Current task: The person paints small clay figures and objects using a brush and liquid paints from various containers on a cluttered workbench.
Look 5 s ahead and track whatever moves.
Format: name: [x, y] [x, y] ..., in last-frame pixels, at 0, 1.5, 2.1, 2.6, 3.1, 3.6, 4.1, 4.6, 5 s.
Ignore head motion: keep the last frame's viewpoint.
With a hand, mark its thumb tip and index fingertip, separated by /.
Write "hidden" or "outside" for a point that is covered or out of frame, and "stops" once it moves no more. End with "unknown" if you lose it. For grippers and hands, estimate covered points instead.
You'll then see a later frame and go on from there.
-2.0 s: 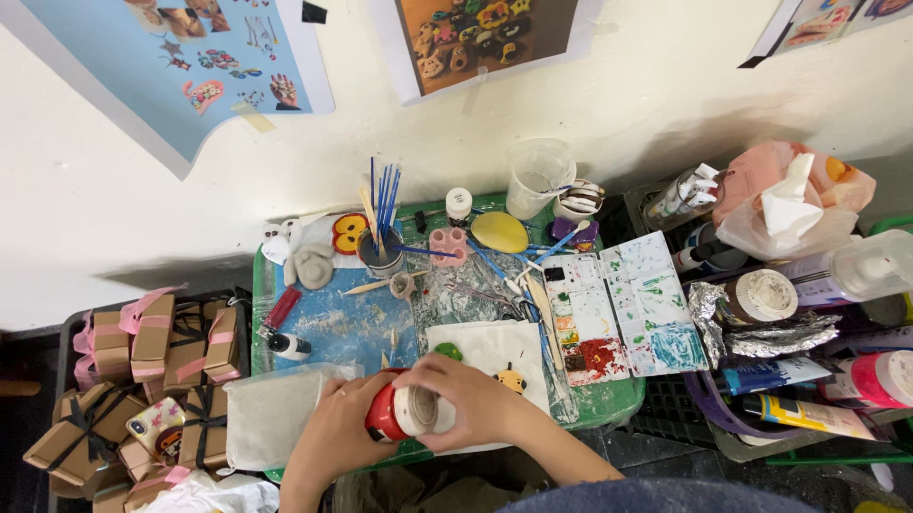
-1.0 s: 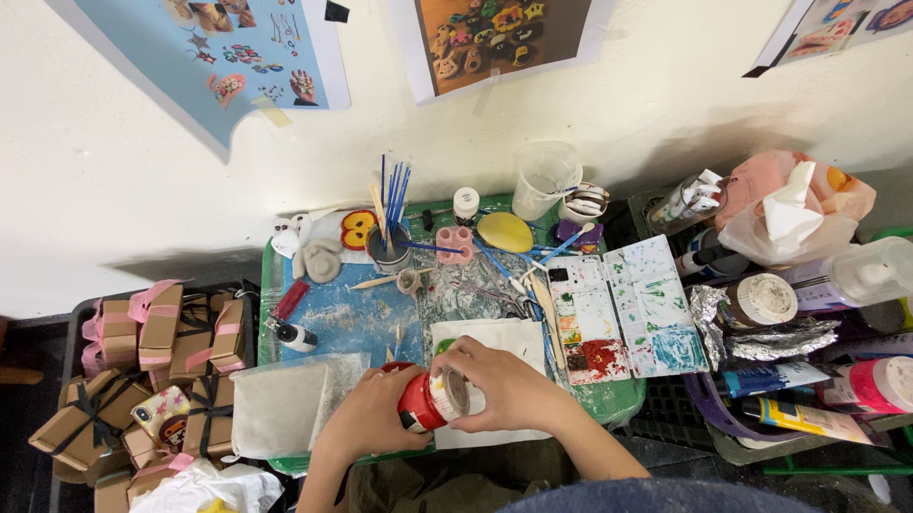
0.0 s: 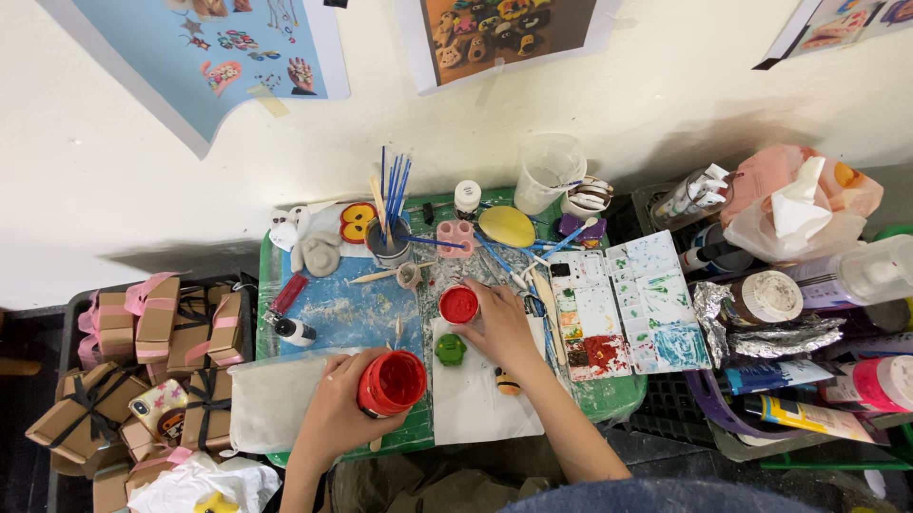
red paint jar: [389, 385] [399, 388] [397, 390] [403, 386] [403, 392] [403, 390] [402, 389] [409, 378] [437, 373]
blue sculpting tool with white tips: hidden [564, 280] [587, 304] [589, 302] [562, 302] [587, 305] [594, 311] [598, 326] [568, 356]
left hand: [406, 414]/[391, 356] [415, 418]/[400, 361] [415, 418]/[400, 364] [425, 412]/[407, 361] [425, 419]/[407, 366] [422, 419]/[404, 364] [422, 419]/[404, 363] [426, 406]/[410, 352] [446, 396]/[434, 342]
right hand: [454, 330]/[468, 281] [614, 286]/[608, 285] [637, 299]/[632, 297] [629, 303]/[621, 293] [581, 307]/[577, 298] [615, 309]/[612, 301] [629, 310]/[626, 303] [630, 312]/[621, 317] [593, 357]/[588, 355]

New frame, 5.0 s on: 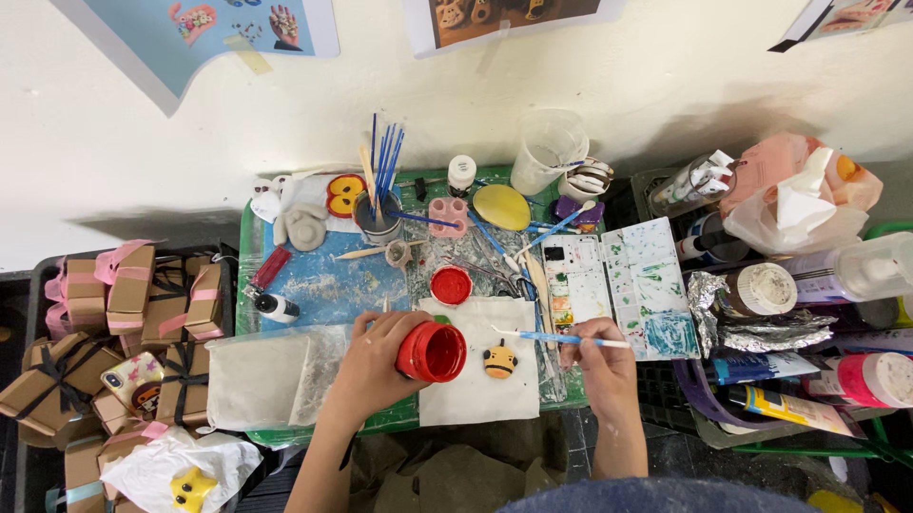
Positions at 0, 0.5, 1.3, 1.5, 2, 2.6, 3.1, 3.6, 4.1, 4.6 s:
blue sculpting tool with white tips: [562, 338] [527, 381] [497, 377] [498, 378] [511, 377] [615, 317] [588, 302] [591, 304] stops
left hand: [438, 376]/[428, 320] [430, 364]/[426, 312] [421, 365]/[427, 314] [422, 365]/[426, 314] [424, 363]/[419, 311] [423, 369]/[413, 316] stops
right hand: [587, 339]/[583, 337] [534, 386]/[542, 378] [491, 376]/[502, 373] [490, 378]/[503, 373] [517, 386]/[523, 379] [617, 328]/[622, 320] [591, 314]/[593, 308] [594, 315]/[597, 308] stops

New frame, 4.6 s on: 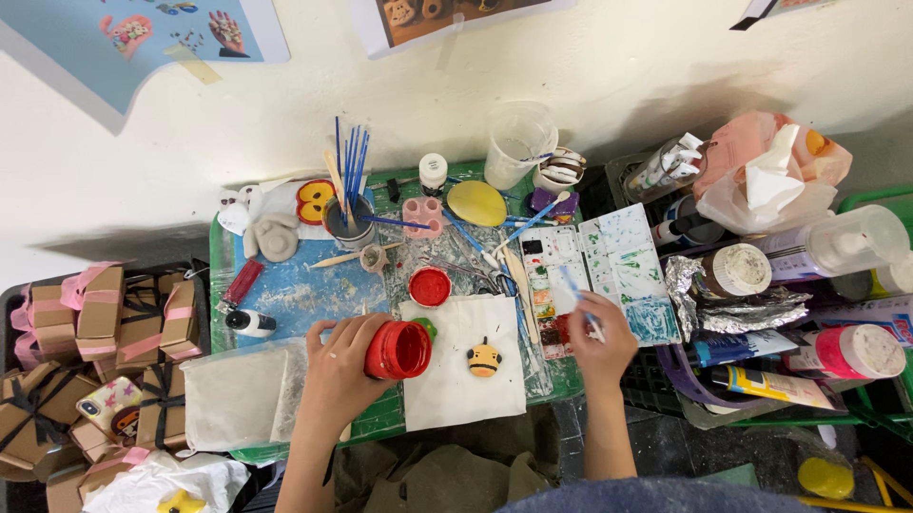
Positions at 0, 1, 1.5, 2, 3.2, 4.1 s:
red paint jar: [397, 351] [360, 346] [403, 337] [415, 334] [475, 334] [529, 332]
white lid with red inside: [428, 286] [431, 283] [458, 298] [439, 323] [497, 329] [549, 330]
blue sculpting tool with white tips: [576, 295] [425, 254] [528, 272] [494, 279] [532, 287] [596, 307]
left hand: [406, 372]/[389, 320] [382, 364]/[350, 317] [420, 364]/[393, 308] [423, 363]/[404, 301] [482, 371]/[467, 313] [520, 360]/[526, 309]
right hand: [578, 305]/[582, 301] [416, 301]/[437, 255] [461, 313]/[482, 295] [440, 353]/[472, 315] [484, 344]/[502, 308] [536, 342]/[559, 319]

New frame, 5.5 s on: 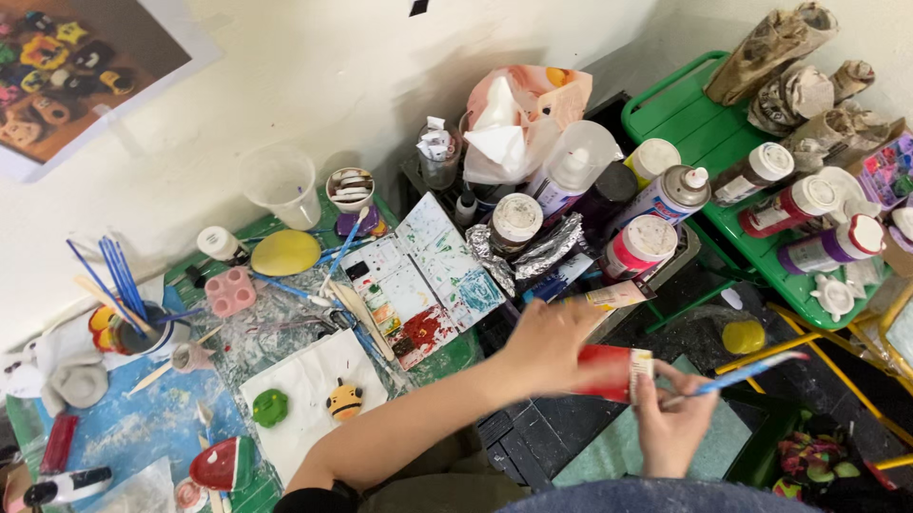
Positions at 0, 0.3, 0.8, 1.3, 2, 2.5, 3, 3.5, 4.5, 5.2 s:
red paint jar: [605, 373] [633, 368] [626, 353] [625, 330] [567, 294] stops
white lid with red inside: [642, 378] [689, 376] [684, 357] [684, 336] [589, 279] stops
blue sculpting tool with white tips: [736, 375] [791, 391] [785, 369] [778, 351] [693, 277] [733, 252] [744, 312] [398, 265] [323, 261] [338, 287]
pink paint jar: [628, 255] [628, 255] [628, 255] [628, 255] [628, 255] [633, 255] [574, 297] [362, 348] [302, 405] [232, 388]
white jar lid: [649, 239] [649, 239] [649, 239] [649, 239] [649, 239] [658, 247] [618, 295] [362, 329] [281, 341] [272, 339]
blue paint tube: [558, 281] [585, 266] [576, 252] [568, 237] [579, 234] [576, 236] hidden hidden hidden hidden
yellow paint tube: [611, 298] [611, 298] [611, 298] [604, 284] [555, 260] [553, 265] [542, 270] [531, 275] stops
left hand: [608, 369]/[587, 308] [565, 277]/[562, 265] [584, 242]/[602, 207] [582, 301]/[584, 282] [548, 284]/[541, 245] [543, 293]/[548, 262] [585, 349]/[564, 268] [377, 373]/[340, 326] [273, 419]/[322, 383] [249, 402]/[181, 381]
right hand: [646, 377]/[678, 382] [678, 376]/[732, 393] [670, 358]/[728, 369] [665, 337]/[722, 354] [590, 278]/[639, 280] [631, 254]/[690, 255] [594, 313]/[682, 316] [360, 346]/[399, 308] [320, 372]/[326, 317] [342, 307]/[344, 302]

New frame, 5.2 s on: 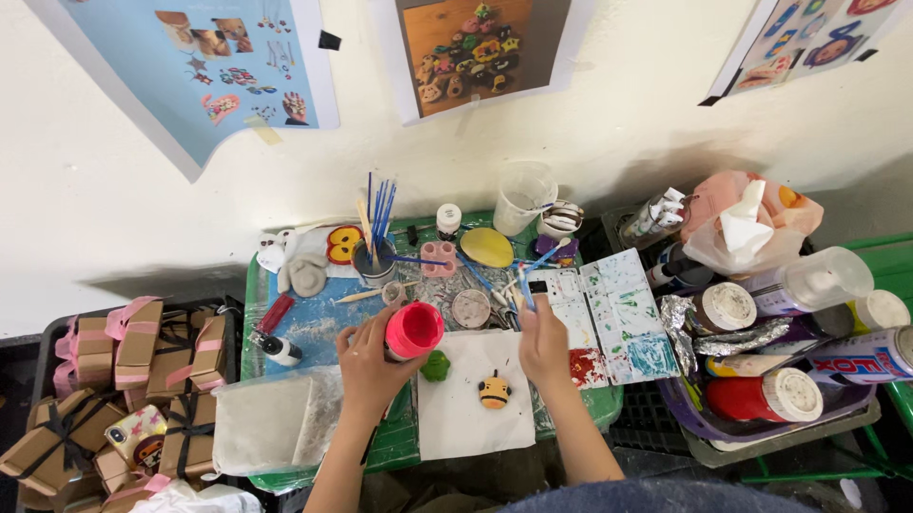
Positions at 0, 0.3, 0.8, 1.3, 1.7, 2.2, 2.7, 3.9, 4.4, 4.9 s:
blue sculpting tool with white tips: [525, 289] [510, 342] [480, 355] [481, 354] [485, 356] [479, 353] [478, 355] [527, 346] [580, 317] [582, 317]
pink paint jar: [412, 332] [414, 334] [427, 339] [430, 339] [427, 339] stops
left hand: [429, 350]/[394, 309] [428, 353]/[397, 308] [440, 358]/[410, 314] [442, 362]/[413, 314] [439, 361]/[409, 314] stops
right hand: [522, 308]/[523, 304] [517, 359]/[522, 341] [488, 368]/[494, 359] [488, 368]/[494, 358] [492, 370]/[498, 359] [487, 366]/[491, 355] [487, 368]/[491, 355] [526, 360]/[529, 349] [589, 328]/[594, 323] [587, 324]/[592, 321]

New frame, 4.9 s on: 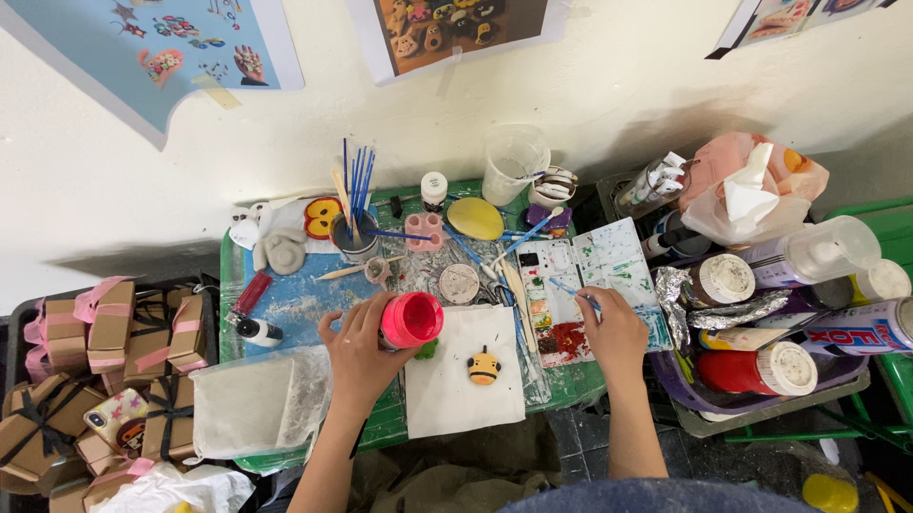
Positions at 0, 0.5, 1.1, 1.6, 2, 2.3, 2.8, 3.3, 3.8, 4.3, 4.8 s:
blue sculpting tool with white tips: [573, 292] [573, 292] [574, 292] [576, 291] [576, 291] [577, 290] [580, 294] [561, 315] [464, 273] [495, 269] [502, 282]
pink paint jar: [409, 322] [411, 321] [410, 324] [411, 325] [411, 325] [411, 325] [411, 325] [405, 322] [397, 323] [403, 324] [432, 339]
white jar lid: [458, 282] [458, 282] [458, 282] [458, 282] [458, 282] [458, 282] [458, 282] [458, 282] [453, 286] [441, 313] [458, 329]
left hand: [424, 343]/[391, 297] [425, 343]/[391, 297] [426, 343]/[392, 299] [426, 345]/[393, 300] [427, 345]/[394, 300] [427, 345]/[395, 300] [428, 345]/[394, 301] [423, 344]/[388, 299] [410, 345]/[377, 301] [415, 350]/[383, 301] [443, 370]/[425, 311]
right hand: [578, 300]/[583, 297] [579, 301]/[584, 297] [579, 298]/[584, 296] [582, 296]/[586, 294] [582, 298]/[584, 294] [584, 295]/[586, 291] [587, 300]/[590, 297] [539, 338]/[543, 341] [452, 312]/[475, 274] [450, 332]/[461, 305] [464, 352]/[483, 319]

